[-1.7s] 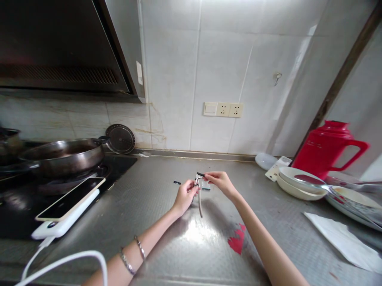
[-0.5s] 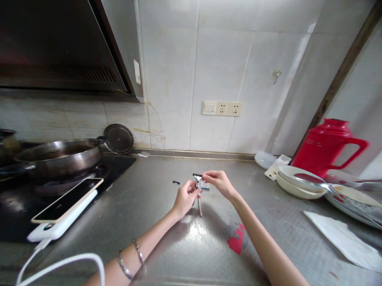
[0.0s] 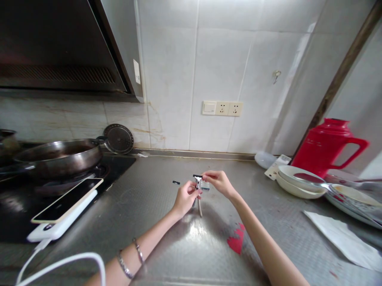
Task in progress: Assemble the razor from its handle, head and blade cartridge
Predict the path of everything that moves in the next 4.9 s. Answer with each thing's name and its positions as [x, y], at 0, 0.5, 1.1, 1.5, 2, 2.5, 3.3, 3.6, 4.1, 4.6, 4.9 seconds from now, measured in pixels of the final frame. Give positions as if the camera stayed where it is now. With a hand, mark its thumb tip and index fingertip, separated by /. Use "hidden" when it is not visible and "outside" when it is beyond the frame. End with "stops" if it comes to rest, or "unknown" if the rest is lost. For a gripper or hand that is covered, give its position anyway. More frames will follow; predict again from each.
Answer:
left hand: [202, 190]/[198, 189] [202, 190]/[198, 189] [203, 188]/[198, 188] [203, 188]/[199, 188] [201, 188]/[198, 188] [194, 181]/[195, 190] [196, 185]/[195, 194] stops

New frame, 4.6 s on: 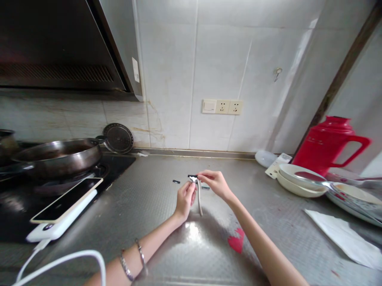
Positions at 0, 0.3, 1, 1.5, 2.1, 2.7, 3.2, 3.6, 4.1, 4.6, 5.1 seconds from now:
silver and black razor handle: [193, 184] [193, 183] [194, 183] [193, 183] [189, 186] [189, 184] [192, 188] [192, 189] [192, 192] stops
black razor blade cartridge: [193, 176] [193, 175] [194, 177] [193, 175] [183, 169] [185, 170] [190, 180] stops
left hand: [194, 183]/[195, 193] [195, 183]/[196, 193] [195, 184]/[195, 193] [194, 182]/[196, 189] [189, 176]/[192, 177] [190, 177]/[190, 181] [186, 176]/[185, 182] [185, 176]/[185, 183] [181, 180]/[184, 182] [174, 180]/[178, 179] [175, 181]/[176, 183]
right hand: [199, 177]/[195, 178] [199, 177]/[197, 179] [199, 178]/[197, 182] [199, 176]/[196, 179] [201, 174]/[201, 182] [190, 192]/[193, 199] [195, 194]/[197, 202] [193, 193]/[196, 199] [202, 183]/[204, 188] [207, 185]/[207, 178] [209, 179]/[207, 179]

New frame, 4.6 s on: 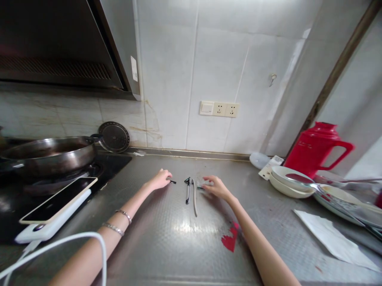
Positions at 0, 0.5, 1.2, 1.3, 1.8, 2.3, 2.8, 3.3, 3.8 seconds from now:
black and green blade cartridge: [173, 182] [173, 182] [173, 182] [174, 182] [179, 178] [189, 184] [202, 179] [201, 185] [202, 185]
left hand: [170, 181]/[174, 180] [172, 182]/[172, 183] [171, 179]/[172, 184] [171, 179]/[172, 184] [175, 176]/[176, 181] [186, 182]/[188, 186] [181, 177]/[182, 179] [181, 179]/[182, 184] [182, 181]/[182, 184]
right hand: [203, 186]/[203, 179] [205, 180]/[203, 180] [206, 180]/[203, 181] [206, 180]/[203, 181] [204, 179]/[201, 179] [194, 186]/[192, 185] [206, 180]/[204, 180] [205, 185]/[204, 186] [206, 184]/[205, 185]

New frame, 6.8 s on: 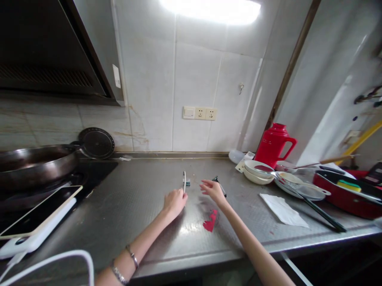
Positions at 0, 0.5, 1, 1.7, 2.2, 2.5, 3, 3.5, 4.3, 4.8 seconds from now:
black and green blade cartridge: [188, 183] [188, 183] [188, 183] [187, 183] [199, 187] [210, 194] [231, 182] [231, 185] stops
beige toothbrush: [184, 186] [196, 188] [224, 184] [229, 189] [226, 185] stops
clear plastic cartridge case: [188, 183] [188, 183] [188, 183] [186, 183] [198, 187] [209, 193] [231, 181] [231, 184] stops
left hand: [184, 194]/[183, 198] [196, 203]/[193, 204] [181, 184]/[182, 180] [185, 187]/[186, 179] [197, 192]/[196, 180] [208, 201]/[209, 186] [194, 193]/[193, 183] [185, 188]/[184, 182] [165, 187]/[164, 182] [158, 188]/[159, 182]
right hand: [201, 184]/[201, 182] [192, 190]/[193, 187] [222, 184]/[220, 184] [226, 186]/[225, 188] [217, 192]/[213, 178] [214, 203]/[208, 188] [234, 187]/[229, 179] [237, 189]/[231, 182] [204, 181]/[200, 179] [196, 185]/[194, 181]

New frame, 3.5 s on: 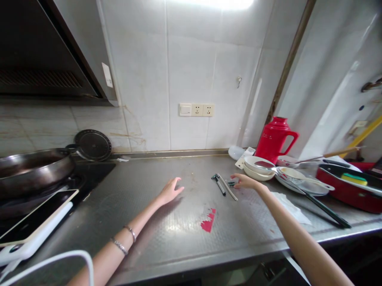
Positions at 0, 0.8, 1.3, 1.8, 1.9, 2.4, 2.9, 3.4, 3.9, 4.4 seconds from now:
silver and black razor handle: [220, 187] [220, 187] [220, 187] [220, 187] [220, 187] [220, 187] [220, 187] [218, 185] [214, 181] [183, 179]
black razor blade cartridge: [214, 176] [214, 176] [214, 176] [214, 176] [214, 176] [214, 176] [214, 176] [213, 177] [208, 172] [177, 168]
left hand: [183, 188]/[182, 181] [163, 187]/[162, 182] [156, 188]/[157, 182] [154, 189]/[158, 184] [152, 189]/[158, 184] [147, 191]/[155, 184] [146, 191]/[155, 184] [146, 191]/[155, 184] [152, 183]/[156, 179] [178, 177]/[178, 185]
right hand: [236, 186]/[230, 179] [203, 180]/[199, 177] [195, 184]/[193, 180] [196, 185]/[194, 182] [196, 185]/[194, 182] [197, 185]/[195, 181] [219, 181]/[218, 183] [223, 190]/[222, 193] [218, 185]/[216, 186] [187, 183]/[185, 182]

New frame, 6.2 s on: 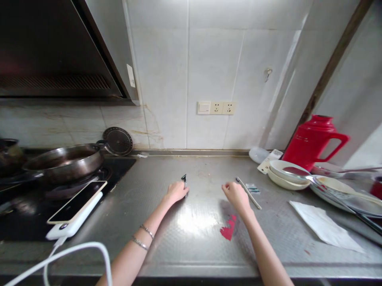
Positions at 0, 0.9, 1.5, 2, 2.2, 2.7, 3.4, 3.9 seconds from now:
black and green blade cartridge: [253, 188] [253, 188] [253, 188] [253, 188] [253, 188] [253, 187] [236, 183] [202, 182]
beige toothbrush: [249, 194] [229, 191] [194, 189] stops
clear plastic cartridge case: [253, 188] [253, 188] [253, 188] [253, 188] [253, 188] [253, 187] [236, 183] [202, 182]
right hand: [223, 186]/[225, 192] [228, 191]/[232, 200] [193, 190]/[195, 195] [211, 184]/[211, 187] [238, 184]/[233, 179] [260, 192]/[251, 179] [241, 187]/[234, 177] [207, 187]/[199, 174]

